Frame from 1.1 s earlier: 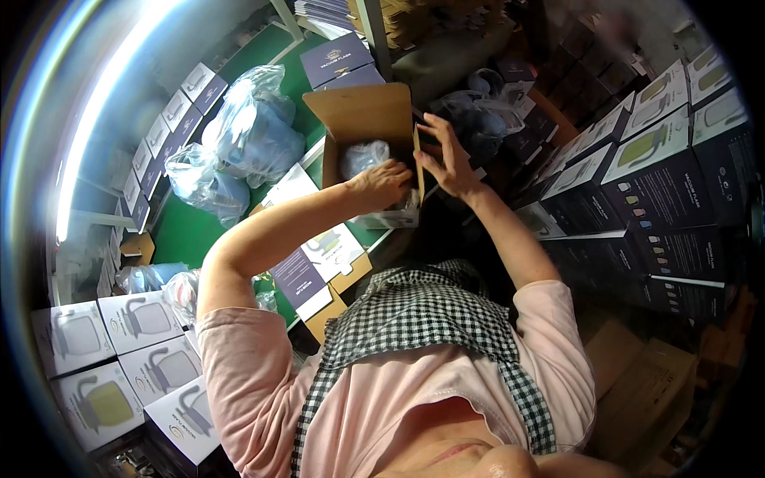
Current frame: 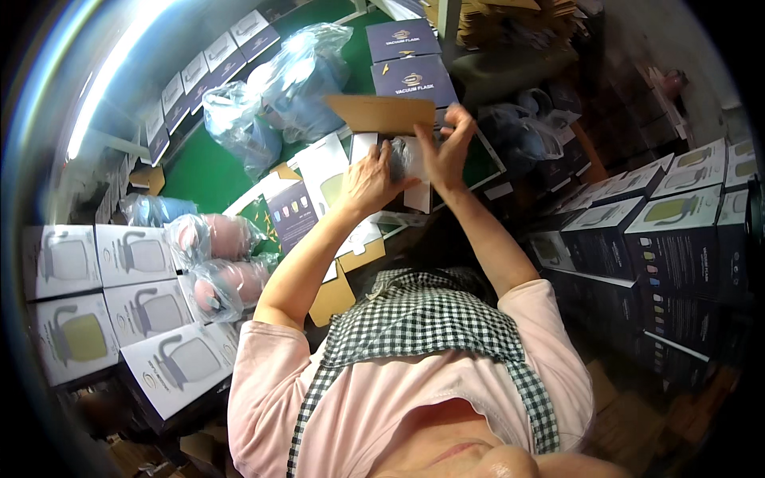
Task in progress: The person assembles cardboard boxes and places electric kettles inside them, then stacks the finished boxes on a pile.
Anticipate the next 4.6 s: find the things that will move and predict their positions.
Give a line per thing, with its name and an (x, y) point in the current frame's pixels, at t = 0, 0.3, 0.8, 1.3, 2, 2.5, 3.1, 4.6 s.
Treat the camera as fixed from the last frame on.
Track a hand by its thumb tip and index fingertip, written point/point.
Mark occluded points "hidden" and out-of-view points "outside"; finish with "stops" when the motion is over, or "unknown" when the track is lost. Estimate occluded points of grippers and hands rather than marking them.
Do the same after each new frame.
purple vacuum flask box: (392, 161) (383, 172) (390, 173) (392, 177) (390, 178) (392, 175) (387, 177) (387, 172)
left hand: (416, 177)/(388, 139) (353, 192)/(356, 152) (362, 200)/(357, 177) (377, 216)/(358, 184) (363, 194)/(353, 168) (384, 216)/(393, 206) (374, 171)/(346, 149) (348, 172)/(347, 169)
right hand: (411, 131)/(431, 112) (413, 205)/(418, 165) (413, 210)/(404, 163) (413, 221)/(406, 158) (406, 214)/(398, 167) (402, 225)/(400, 222) (393, 225)/(391, 212) (412, 190)/(442, 159)

